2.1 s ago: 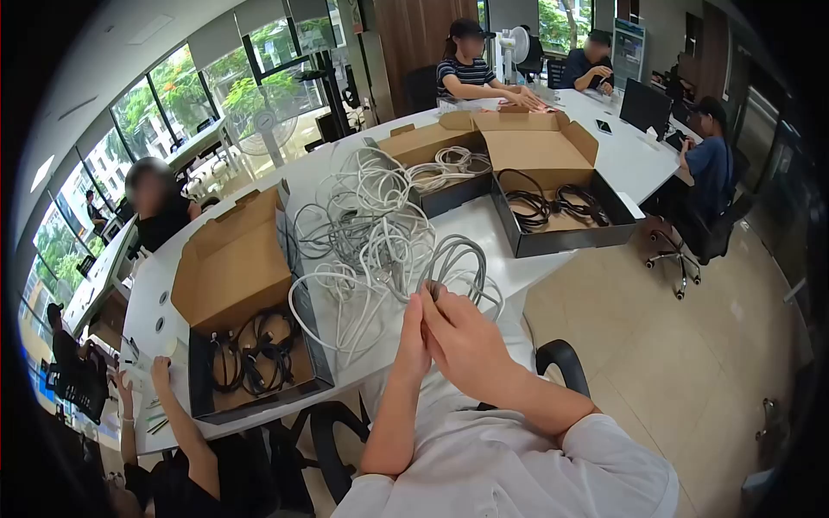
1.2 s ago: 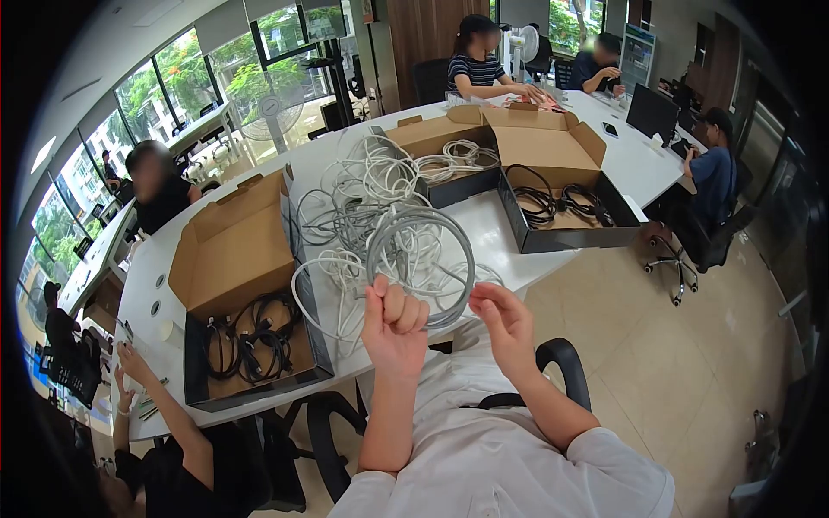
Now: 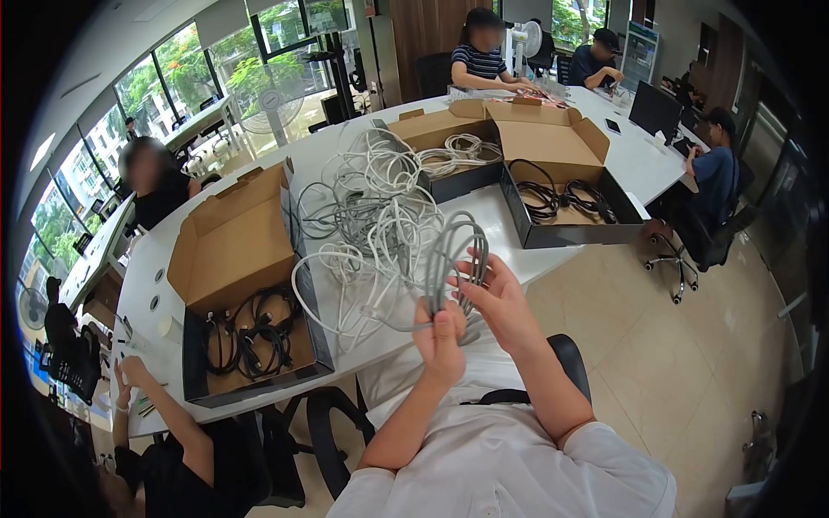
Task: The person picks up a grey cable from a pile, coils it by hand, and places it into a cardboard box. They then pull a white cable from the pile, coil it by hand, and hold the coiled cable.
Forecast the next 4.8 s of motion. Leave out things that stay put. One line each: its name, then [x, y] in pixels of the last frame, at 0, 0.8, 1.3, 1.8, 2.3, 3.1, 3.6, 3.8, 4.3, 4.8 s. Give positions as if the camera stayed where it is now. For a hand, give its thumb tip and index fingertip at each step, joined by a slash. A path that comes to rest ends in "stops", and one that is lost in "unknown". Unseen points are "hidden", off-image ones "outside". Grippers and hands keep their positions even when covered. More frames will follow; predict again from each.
coiled grey cable: [455, 265] [436, 272] [469, 274] [453, 266] [483, 293] [511, 325] [528, 330] [518, 327] [457, 336] [484, 343]
left hand: [440, 312]/[446, 315] [368, 294]/[388, 307] [436, 299]/[452, 317] [399, 277]/[417, 289] [413, 282]/[425, 311] [450, 284]/[454, 314] [485, 288]/[493, 320] [494, 280]/[501, 301] [428, 281]/[430, 292] [451, 300]/[458, 283]
right hand: [464, 286]/[468, 254] [527, 278]/[477, 267] [495, 274]/[477, 278] [518, 276]/[493, 278] [541, 244]/[501, 246] [492, 303]/[488, 296] [502, 271]/[501, 234] [509, 263]/[501, 246] [470, 303]/[441, 270] [501, 316]/[501, 303]

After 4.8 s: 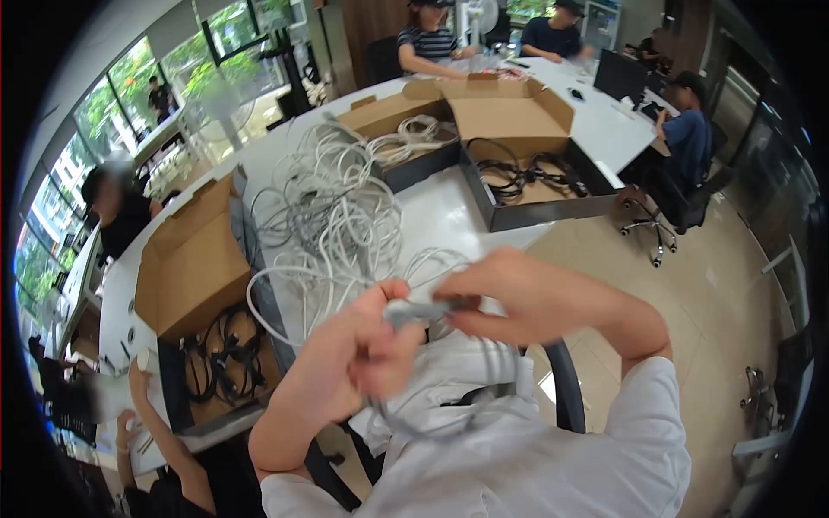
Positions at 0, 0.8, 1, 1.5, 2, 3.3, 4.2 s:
coiled grey cable: [443, 365] [460, 196] [424, 106] [270, 131] [235, 184] [263, 228] [258, 205]
large cardboard box of black cables: [207, 317] [207, 317] [207, 317] [207, 317] [207, 317] [206, 326] [207, 334]
left hand: [396, 324]/[405, 301] [362, 269]/[340, 216] [386, 269]/[378, 240] [397, 286]/[394, 267] [394, 294]/[394, 275] [140, 329]/[140, 333] [144, 351]/[146, 354]
right hand: [460, 330]/[461, 313] [479, 150]/[483, 157] [449, 86]/[455, 94] [288, 104]/[294, 114] [230, 158]/[241, 163] [244, 205]/[243, 208] [253, 187]/[255, 186]

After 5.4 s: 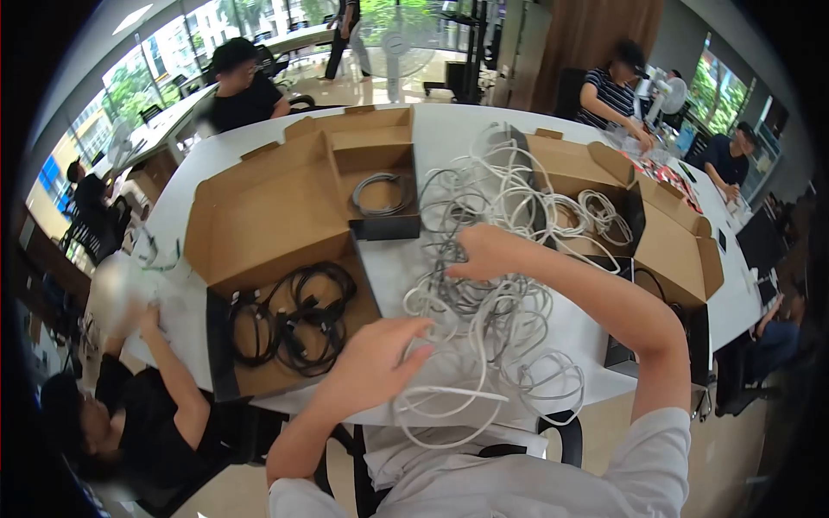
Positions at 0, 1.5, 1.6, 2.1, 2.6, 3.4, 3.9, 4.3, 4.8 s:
long white cable: hidden hidden hidden hidden [542, 236] [531, 207] [517, 178] [646, 98] [776, 151]
tangled pile of grey and white cables: [486, 285] [512, 315] [509, 321] [486, 326] [492, 333] [471, 308] [490, 275] stops
left hand: [427, 350]/[429, 325] [497, 405]/[493, 369] [493, 408]/[491, 379] [402, 363]/[424, 344] [302, 345]/[329, 320] [369, 366]/[377, 330] [496, 407]/[481, 350] [512, 369]/[489, 326] [506, 337]/[487, 301]
right hand: [453, 271]/[472, 257] [572, 274]/[597, 239] [569, 308]/[585, 274] [528, 410]/[542, 354] [608, 375]/[619, 361] [513, 263]/[525, 216] [545, 158]/[542, 145] unknown

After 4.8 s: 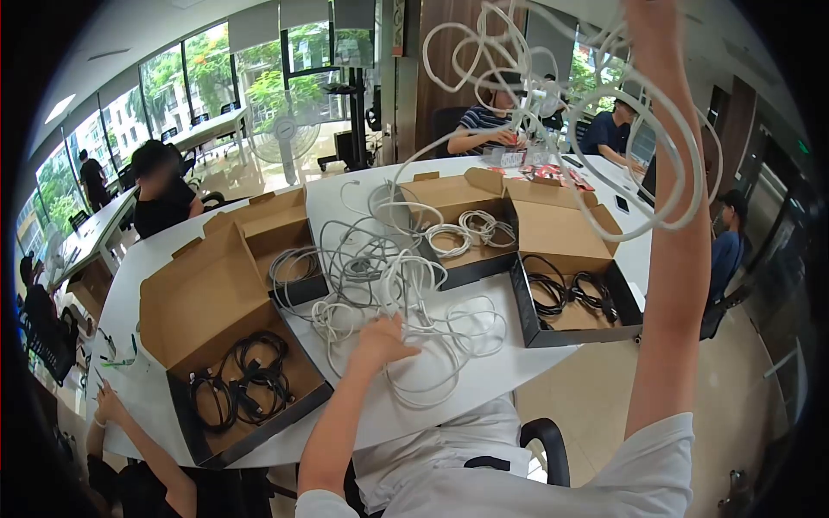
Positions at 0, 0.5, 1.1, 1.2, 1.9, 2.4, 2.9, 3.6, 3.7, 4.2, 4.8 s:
long white cable: [563, 97] [594, 113] [746, 231] [737, 279] [596, 267] [610, 269] [597, 273] [559, 298] [551, 297] [504, 327] [495, 352]
left hand: [419, 348]/[394, 325] [464, 379]/[430, 331] [456, 350]/[424, 302] [475, 338]/[430, 285] [456, 119]/[450, 130] [441, 250]/[440, 232] [430, 91]/[429, 94] [348, 93]/[369, 83] [349, 86]/[365, 77] [361, 143]/[369, 134] [431, 220]/[445, 209]
right hand: outside [717, 14]/[713, 7] unknown

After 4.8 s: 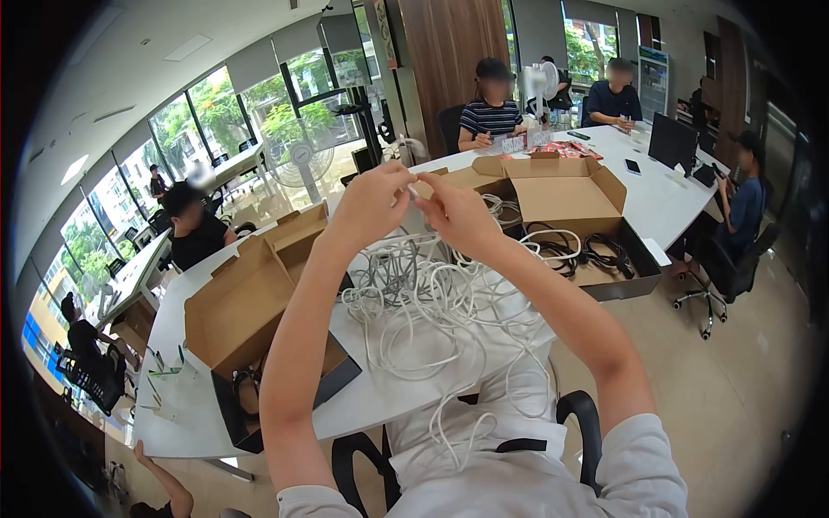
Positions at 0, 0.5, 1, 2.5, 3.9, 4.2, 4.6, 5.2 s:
long white cable: [479, 298] [474, 284] [464, 283] [512, 269] [487, 278] [481, 274] [484, 273] [479, 282]
left hand: [402, 191]/[414, 182] [385, 236]/[383, 231] [330, 216]/[346, 230] [553, 318]/[556, 290] [417, 234]/[425, 244] [390, 223]/[402, 234] [352, 216]/[368, 225] [308, 215]/[326, 217]
right hand: [420, 206]/[422, 182] [492, 179]/[486, 180] [540, 212]/[537, 213] [434, 305]/[437, 246] [498, 254]/[494, 235] [549, 235]/[532, 224] [553, 229]/[549, 231] [553, 251]/[536, 256]

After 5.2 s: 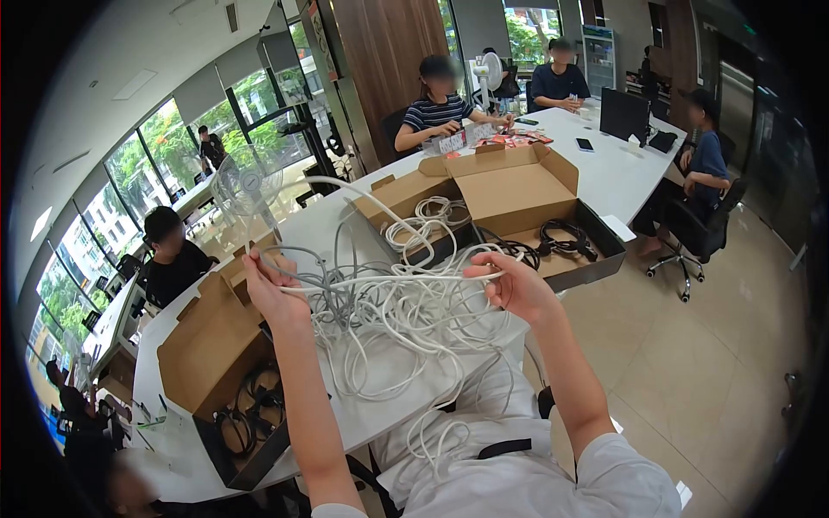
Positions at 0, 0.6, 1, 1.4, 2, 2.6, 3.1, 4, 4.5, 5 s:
long white cable: [421, 298] [445, 289] [427, 296] [420, 298] [425, 292] [429, 295] [445, 322] [429, 320] [421, 323] [432, 322]
left hand: [243, 255]/[258, 254] [249, 265]/[261, 266] [245, 278]/[254, 281] [275, 282]/[267, 236] [317, 270]/[326, 246] [279, 313]/[326, 282] [432, 358]/[430, 338] [390, 268]/[382, 267] [310, 249]/[292, 271] [303, 289]/[309, 283]
right hand: [498, 252]/[480, 260] [544, 222]/[532, 225] [529, 262]/[527, 258] [518, 267]/[513, 263] [471, 302]/[481, 298] [436, 359]/[436, 341] [455, 351]/[444, 326] [630, 314]/[606, 310] [490, 336]/[489, 341] [509, 310]/[503, 313]

